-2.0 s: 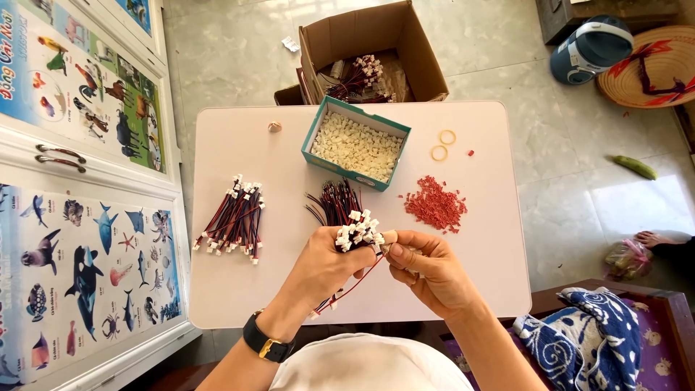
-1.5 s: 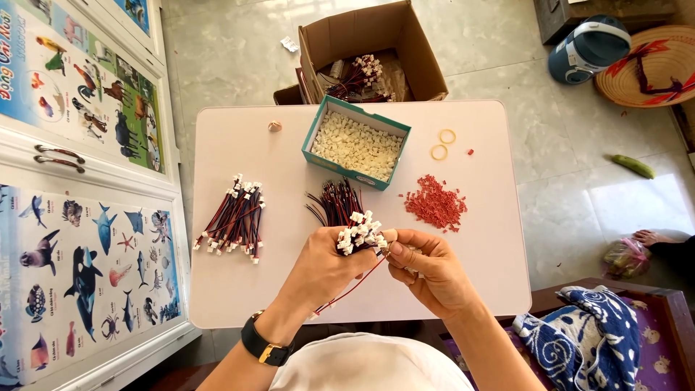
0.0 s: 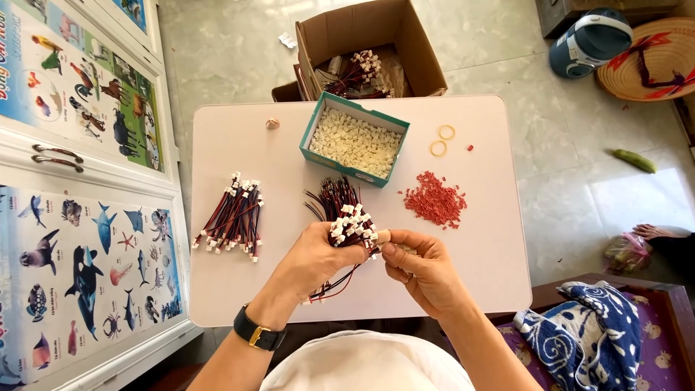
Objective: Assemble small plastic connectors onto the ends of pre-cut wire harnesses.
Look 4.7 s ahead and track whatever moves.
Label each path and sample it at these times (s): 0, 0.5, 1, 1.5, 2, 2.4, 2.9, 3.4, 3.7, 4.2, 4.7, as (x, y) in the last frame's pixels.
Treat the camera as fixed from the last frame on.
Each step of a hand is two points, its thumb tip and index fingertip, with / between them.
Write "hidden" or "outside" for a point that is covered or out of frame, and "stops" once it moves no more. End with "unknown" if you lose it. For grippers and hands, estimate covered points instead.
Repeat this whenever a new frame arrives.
bundle of red-black wires with white connectors: (349, 232) (313, 226) (343, 234) (309, 215) (334, 226) (339, 227) (344, 228) stops
single red-black wire harness: hidden hidden (366, 214) (343, 245) (345, 265) (339, 270) (333, 278) (332, 281) (337, 278) stops
handful of small white plastic connectors: hidden hidden hidden (382, 272) (394, 264) (405, 257) (409, 261) (412, 241) stops
left hand: (372, 258)/(363, 248) (331, 216)/(331, 227) (375, 242)/(362, 249) (333, 212)/(336, 210) (363, 240)/(362, 242) (359, 245)/(359, 248) (362, 245)/(358, 254) (365, 254)/(347, 259) (370, 253)/(352, 262) (369, 256)/(352, 264) (369, 252)/(353, 256)
right hand: (388, 246)/(378, 235) (393, 233)/(388, 240) (380, 250)/(375, 253) (355, 275)/(351, 279) (381, 223)/(373, 227) (385, 229)/(373, 222) (387, 242)/(376, 221) (382, 243)/(381, 229) stops

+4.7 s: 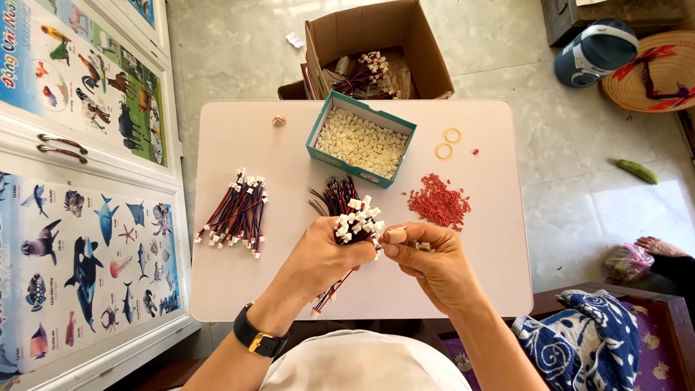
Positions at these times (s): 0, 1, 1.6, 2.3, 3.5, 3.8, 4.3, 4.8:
bundle of red-black wires with white connectors: (354, 227) (356, 230) (337, 228) (357, 231) (343, 236) (329, 216) (336, 216) (347, 224)
single red-black wire harness: (342, 279) (345, 280) (359, 266) (376, 250) hidden hidden hidden hidden
single red-black wire harness: hidden hidden hidden hidden (376, 219) (354, 238) (353, 256) (363, 263)
handful of small white plastic connectors: (421, 247) (413, 254) (423, 252) (413, 254) (397, 261) (383, 272) hidden hidden
left hand: (377, 255)/(361, 259) (379, 258)/(371, 263) (372, 239)/(365, 240) (380, 247)/(363, 258) (369, 251)/(365, 250) (351, 222)/(351, 217) (366, 231)/(366, 228) (387, 242)/(374, 245)
right hand: (386, 250)/(389, 236) (386, 250)/(388, 240) (394, 248)/(394, 232) (377, 252)/(380, 243) (362, 260)/(366, 260) (351, 282)/(352, 279) (388, 244)/(377, 246) (388, 228)/(384, 233)

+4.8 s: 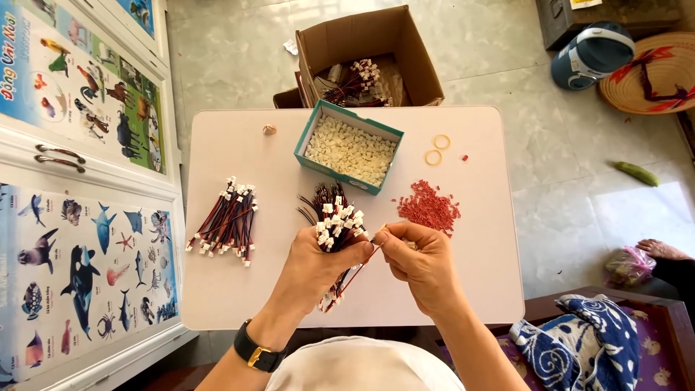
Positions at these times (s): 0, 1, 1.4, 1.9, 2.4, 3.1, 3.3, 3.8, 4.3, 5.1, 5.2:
bundle of red-black wires with white connectors: (339, 232) (341, 238) (354, 239) (350, 237) (344, 233) (352, 245) (346, 237) (351, 237) (346, 238) (354, 239) (354, 239)
single red-black wire harness: (356, 270) (353, 281) (356, 286) (353, 285) (353, 279) (375, 254) (347, 280) (354, 278) (352, 289) (361, 285) (362, 288)
left hand: (379, 250)/(366, 253) (376, 265)/(368, 262) (378, 270)/(369, 269) (380, 264)/(369, 263) (375, 257)/(366, 253) (376, 250)/(346, 273) (375, 253)/(351, 263) (376, 259)/(361, 259) (374, 250)/(357, 256) (376, 257)/(363, 264) (375, 255)/(360, 263)
right hand: (381, 235)/(378, 240) (389, 242)/(381, 233) (390, 237)/(392, 240) (394, 250)/(384, 242) (386, 247)/(377, 239) (388, 242)/(380, 234) (389, 243)/(380, 234) (389, 247)/(379, 236) (381, 249)/(373, 242) (389, 246)/(379, 235) (387, 246)/(377, 238)

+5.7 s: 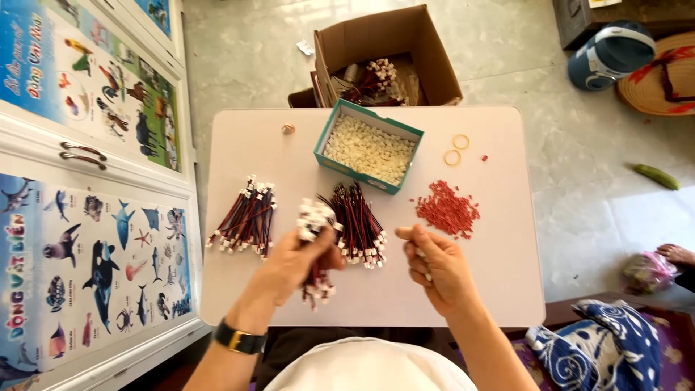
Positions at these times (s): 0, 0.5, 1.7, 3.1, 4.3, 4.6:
bundle of red-black wires with white connectors: (315, 239) (247, 208) (255, 225) stops
single red-black wire harness: hidden (366, 220) (371, 248) (376, 248) (377, 265) (378, 266)
handful of small white plastic connectors: (424, 264) hidden hidden hidden (411, 275) (413, 277)
left hand: (337, 224)/(334, 245) (270, 205)/(236, 193) (368, 245)/(369, 250) (372, 251)/(373, 259) (373, 265)/(373, 268) (374, 265)/(372, 269)
right hand: (419, 224)/(401, 233) (370, 241)/(375, 234) (375, 257)/(375, 263) (392, 241)/(383, 243) (392, 252)/(381, 239) (396, 252)/(385, 240)

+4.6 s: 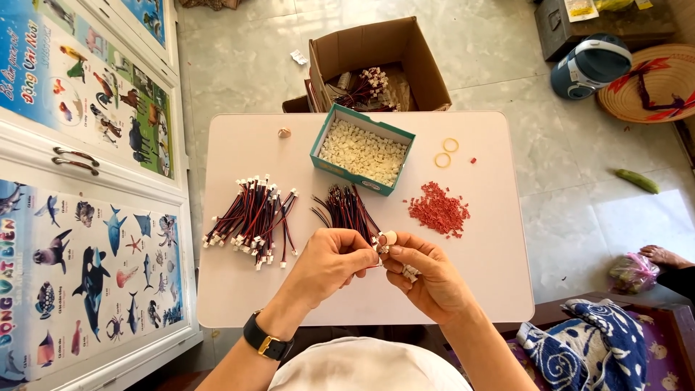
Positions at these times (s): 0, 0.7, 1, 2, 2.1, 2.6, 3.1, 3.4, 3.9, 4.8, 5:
single red-black wire harness: (376, 262) (375, 241) (372, 243) (348, 240) (352, 245) (346, 227) (345, 228) (347, 230) (351, 232) (357, 234) (359, 232)
single red-black wire harness: hidden hidden hidden (368, 244) (366, 240) (361, 243) (350, 268) (355, 263) (368, 251) (362, 270) (361, 271)
handful of small white plastic connectors: (410, 273) (405, 270) (406, 275) hidden hidden hidden hidden hidden (405, 256) (409, 267) (409, 269)
left hand: (373, 261)/(371, 264) (374, 239)/(380, 243) (374, 245)/(379, 246) (355, 250)/(355, 253) (357, 256)/(355, 259) (356, 240)/(362, 240) (369, 237)/(373, 244) (367, 237)/(372, 244) (367, 250)/(368, 257) (372, 258)/(364, 268) (376, 255)/(369, 263)
right hand: (393, 248)/(383, 237) (395, 243)/(389, 233) (397, 247)/(390, 235) (369, 267)/(377, 274) (368, 264)/(372, 272) (374, 269)/(368, 275) (392, 223)/(384, 232) (392, 224)/(380, 232) (399, 239)/(374, 219) (389, 243)/(378, 236) (382, 240)/(372, 232)

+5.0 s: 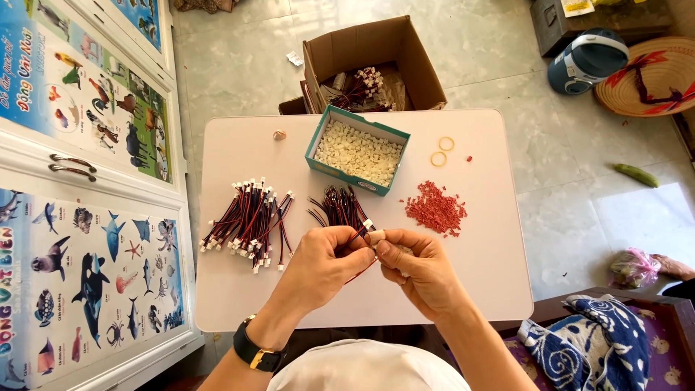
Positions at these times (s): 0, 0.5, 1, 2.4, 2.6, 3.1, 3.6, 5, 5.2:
single red-black wire harness: (357, 234) (353, 235) (355, 237) (365, 234) (355, 227) (337, 223) (352, 238) (358, 239) (361, 238)
single red-black wire harness: (359, 273) (372, 251) (372, 257) (373, 237) (362, 230) (352, 222) (367, 240) stops
single red-black wire harness: hidden hidden hidden (392, 225) (376, 215) (365, 246) (373, 272) (386, 260) (388, 260)
handful of small white plastic connectors: (408, 269) (407, 272) (407, 275) hidden hidden hidden hidden (417, 274) (421, 279)
left hand: (375, 256)/(368, 265) (369, 252)/(363, 257) (368, 262)/(362, 266) (386, 242)/(382, 249) (377, 238)/(374, 242) (368, 238)/(371, 233) (389, 250)/(390, 254) (382, 263)/(373, 271) (381, 265)/(375, 270)
right hand: (380, 241)/(370, 233) (391, 240)/(380, 234) (387, 244)/(377, 238) (390, 255)/(384, 258) (390, 249)/(381, 260) (388, 249)/(378, 257) (399, 232)/(391, 238) (409, 241)/(397, 242) (403, 245)/(388, 239)

